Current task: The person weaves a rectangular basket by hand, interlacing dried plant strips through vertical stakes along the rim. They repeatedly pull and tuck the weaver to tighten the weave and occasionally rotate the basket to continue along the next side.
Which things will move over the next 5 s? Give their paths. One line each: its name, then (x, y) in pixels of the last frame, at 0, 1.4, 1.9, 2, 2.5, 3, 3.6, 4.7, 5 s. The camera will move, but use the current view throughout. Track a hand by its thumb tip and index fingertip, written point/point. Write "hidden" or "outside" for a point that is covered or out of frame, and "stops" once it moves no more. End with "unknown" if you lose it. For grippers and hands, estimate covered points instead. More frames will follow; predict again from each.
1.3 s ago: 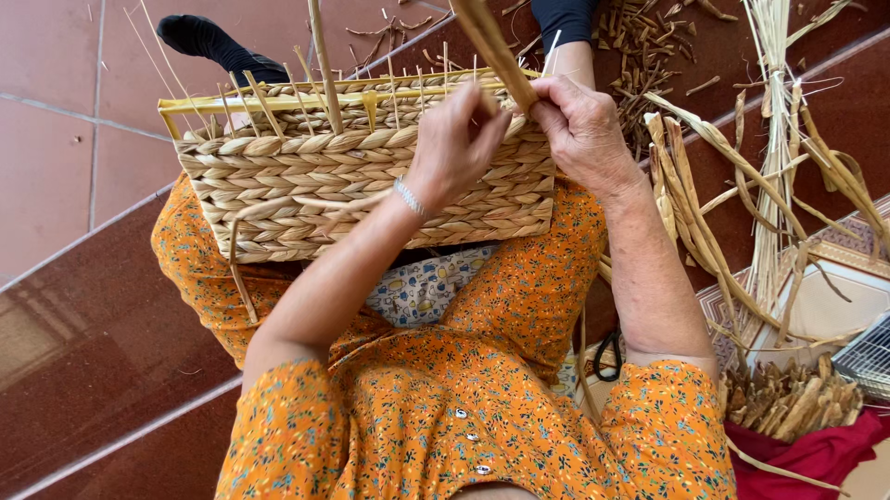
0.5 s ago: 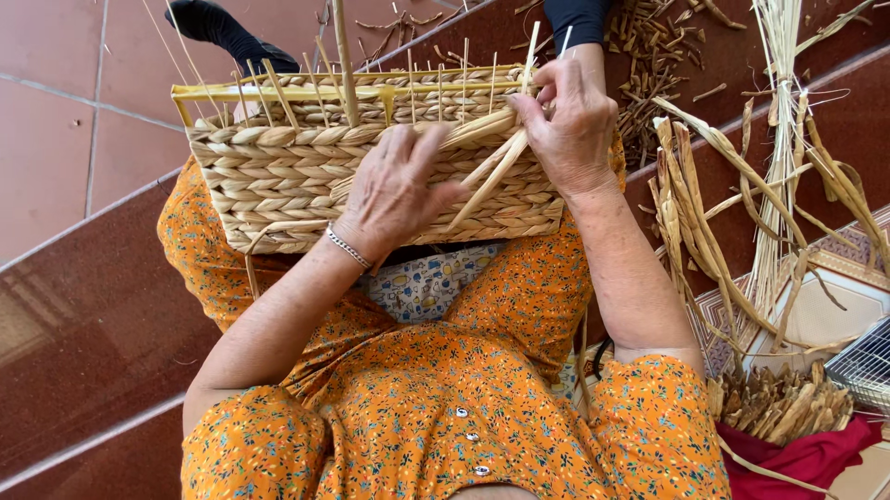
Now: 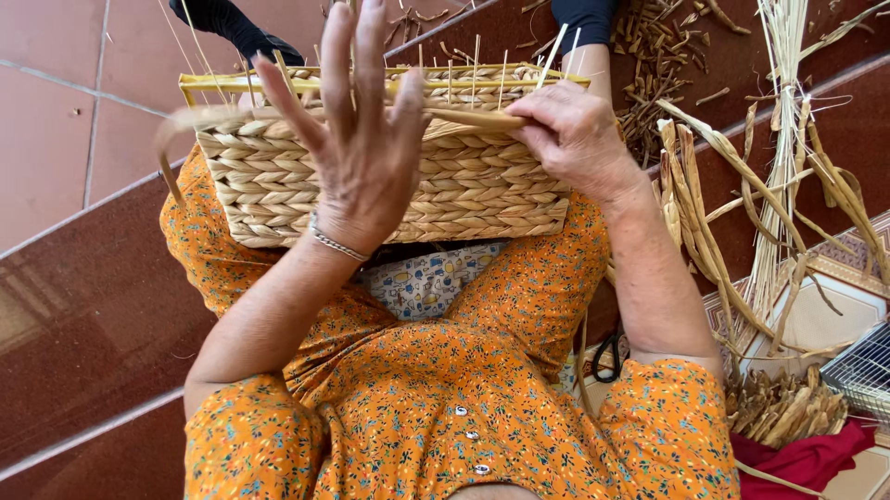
left hand: (424, 107)/(407, 112) (412, 181)/(421, 160) (434, 175)/(455, 148) (423, 141)/(443, 120) (485, 91)/(471, 86) (427, 140)/(390, 127) (440, 178)/(434, 162) (459, 155)/(462, 150) (378, 118)/(375, 116)
right hand: (519, 125)/(513, 111) (504, 97)/(510, 102) (499, 122)/(483, 104) (497, 135)/(481, 110) (499, 100)/(497, 89) (478, 115)/(480, 117) (467, 89)/(456, 85) (451, 108)/(453, 99) (450, 108)/(459, 109)

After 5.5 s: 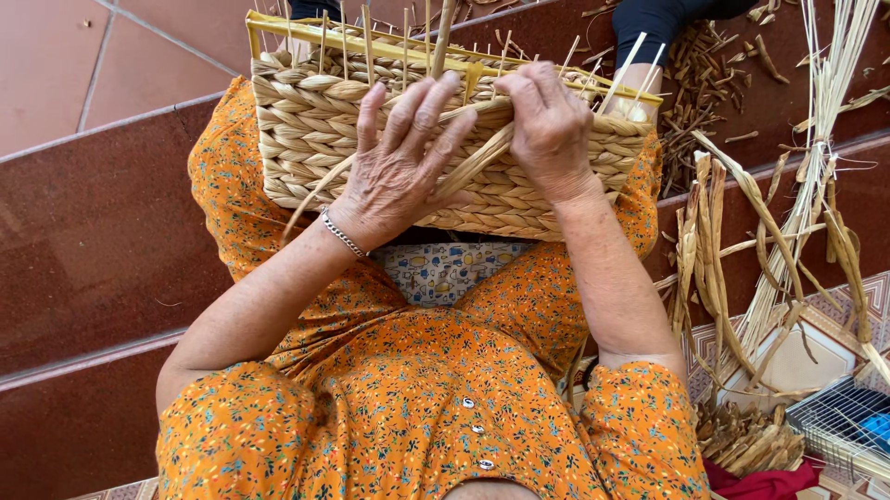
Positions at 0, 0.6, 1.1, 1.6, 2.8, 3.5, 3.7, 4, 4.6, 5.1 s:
rectangular woven basket: (448, 133) (450, 134) (451, 135) (452, 133) (465, 141) (466, 138) (467, 134) (465, 154) (463, 154) (465, 142)
left hand: (460, 156)/(447, 133) (517, 90)/(494, 64) (487, 126)/(485, 90) (457, 99)/(423, 94) (491, 109)/(503, 82) (458, 39)/(461, 27) unknown
right hand: (512, 75)/(502, 74) (525, 107)/(523, 92) (500, 107)/(498, 103) (503, 80)/(511, 87) (496, 116)/(507, 109) (497, 134)/(502, 127) (499, 139)/(504, 131) (488, 149)/(501, 129) (494, 138)/(496, 118) (500, 132)/(501, 112)

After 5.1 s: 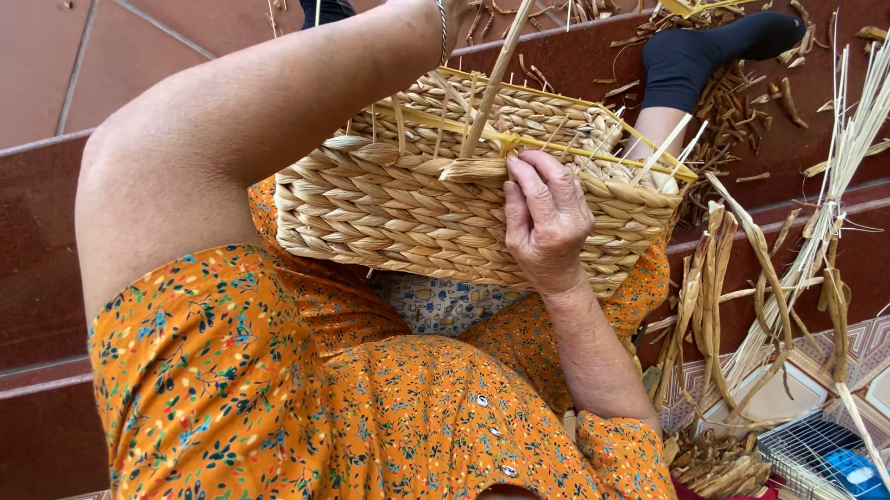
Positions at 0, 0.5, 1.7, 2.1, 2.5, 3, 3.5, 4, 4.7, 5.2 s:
rectangular woven basket: (473, 186) (472, 186) (481, 188) (468, 174) (475, 171) (473, 164) (477, 165) (476, 160) (477, 163) (483, 167)
left hand: (486, 105)/(488, 93) (492, 125)/(474, 122) unknown
right hand: (508, 178)/(512, 160) (521, 167)/(533, 160) (494, 152)/(497, 120) (511, 142)/(507, 134) (498, 130)/(504, 112) (554, 175)/(522, 178) (501, 125)/(502, 100) (498, 151)/(494, 114) (509, 135)/(506, 125) (482, 126)/(474, 121)

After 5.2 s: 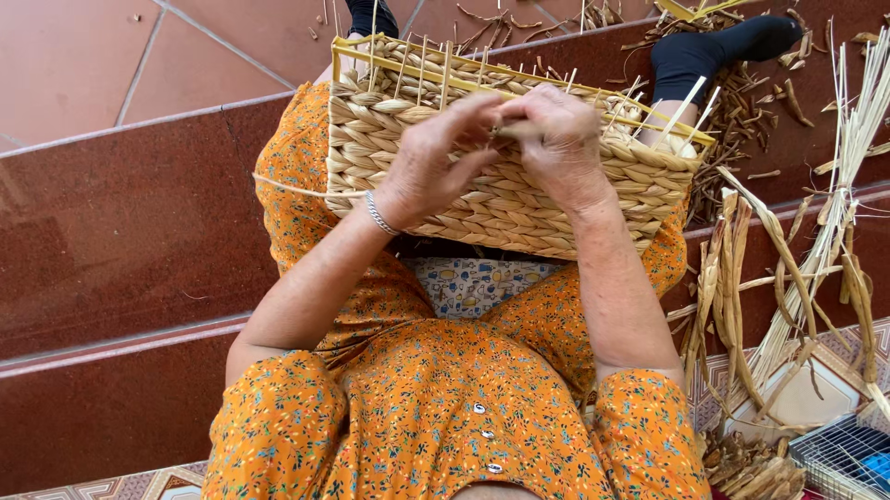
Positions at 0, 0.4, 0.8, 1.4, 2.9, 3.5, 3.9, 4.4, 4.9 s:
rectangular woven basket: (509, 153) (518, 155) (513, 143) (510, 149) (538, 153) (544, 145) (542, 141) (543, 138) (537, 144)
long pale dried plant strip: hidden hidden hidden (753, 311) (207, 30) (365, 91) (365, 92) (368, 85) (335, 94)
left hand: (490, 145)/(494, 114) (487, 129)/(477, 124) (473, 114)/(466, 115) (444, 117)/(448, 114) (400, 32)/(384, 15) (538, 123)/(535, 108) (536, 122)/(537, 107) (479, 185)/(467, 162) (442, 92)/(443, 91)
right hand: (509, 114)/(501, 108) (510, 123)/(514, 113) (622, 181)/(629, 174) (725, 244)/(730, 246) (545, 111)/(546, 102) (539, 152)/(546, 142) (541, 140)/(554, 134) (544, 88)/(572, 60) (517, 130)/(528, 95)

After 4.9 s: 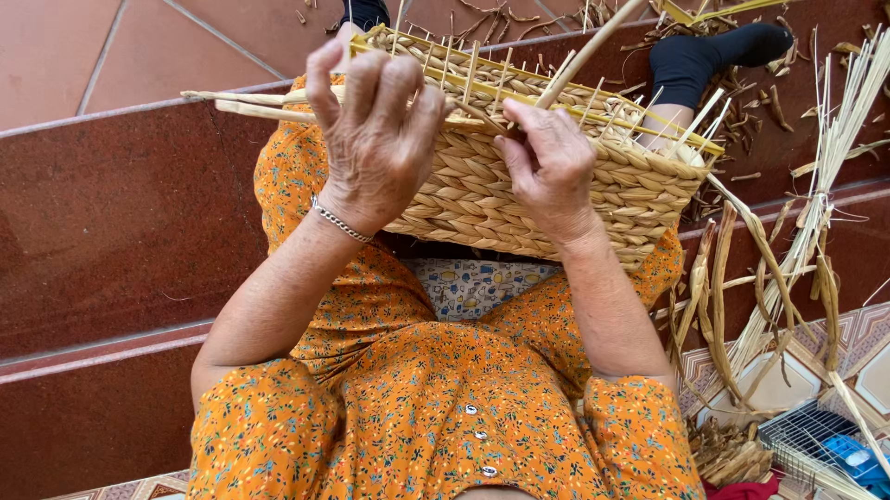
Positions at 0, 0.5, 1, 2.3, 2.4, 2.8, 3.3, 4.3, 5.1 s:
long pale dried plant strip: (313, 97) (305, 97) (291, 95) (312, 140) (314, 142) (316, 147) (326, 143) (304, 222) (304, 224)
left hand: (425, 99)/(425, 98) (422, 107)/(412, 102) (421, 94)/(423, 87) (442, 109)/(433, 108) (434, 123)/(433, 110) (432, 133)/(442, 113) (474, 167)/(468, 142) (458, 170)/(440, 113) (467, 137)/(470, 128)
right hand: (500, 137)/(512, 104) (515, 142)/(575, 95) (506, 134)/(517, 108) (514, 125)/(515, 108) (545, 119)/(547, 110) (532, 134)/(543, 110) (537, 133)/(535, 124) (528, 117)/(529, 101) (579, 136)/(587, 116)

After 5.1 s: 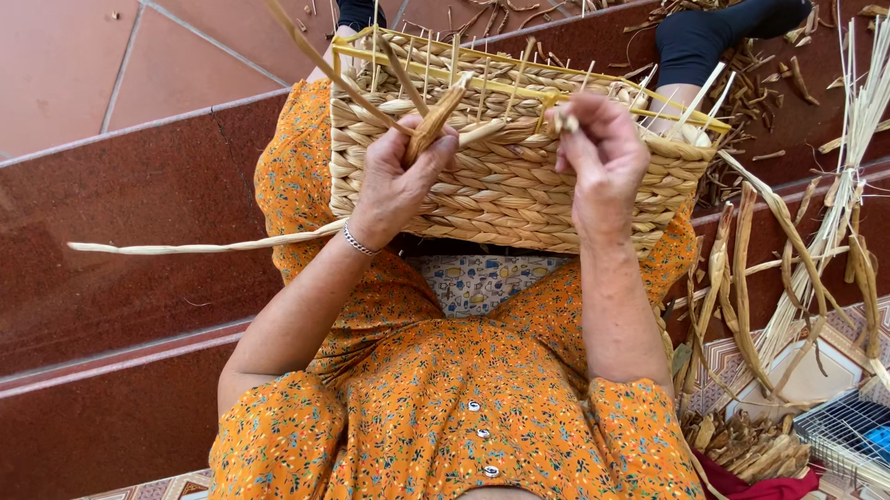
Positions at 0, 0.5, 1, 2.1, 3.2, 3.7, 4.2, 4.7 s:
long pale dried plant strip: (299, 237) (278, 245) (287, 248) (314, 133) (293, 188) (293, 189) (294, 192) (293, 197)
left hand: (453, 140)/(456, 131) (403, 110)/(410, 112) (395, 143)/(399, 157) (498, 134)/(498, 115) (499, 172)/(506, 164) (444, 96)/(439, 98) (451, 184)/(439, 131) (434, 144)/(442, 133)
right hand: (568, 129)/(573, 109) (518, 180)/(511, 165) (522, 149)/(526, 135) (519, 165)/(519, 156) (507, 117)/(507, 106) (499, 121)/(500, 114) (498, 105)/(510, 110) (491, 109)/(483, 96)

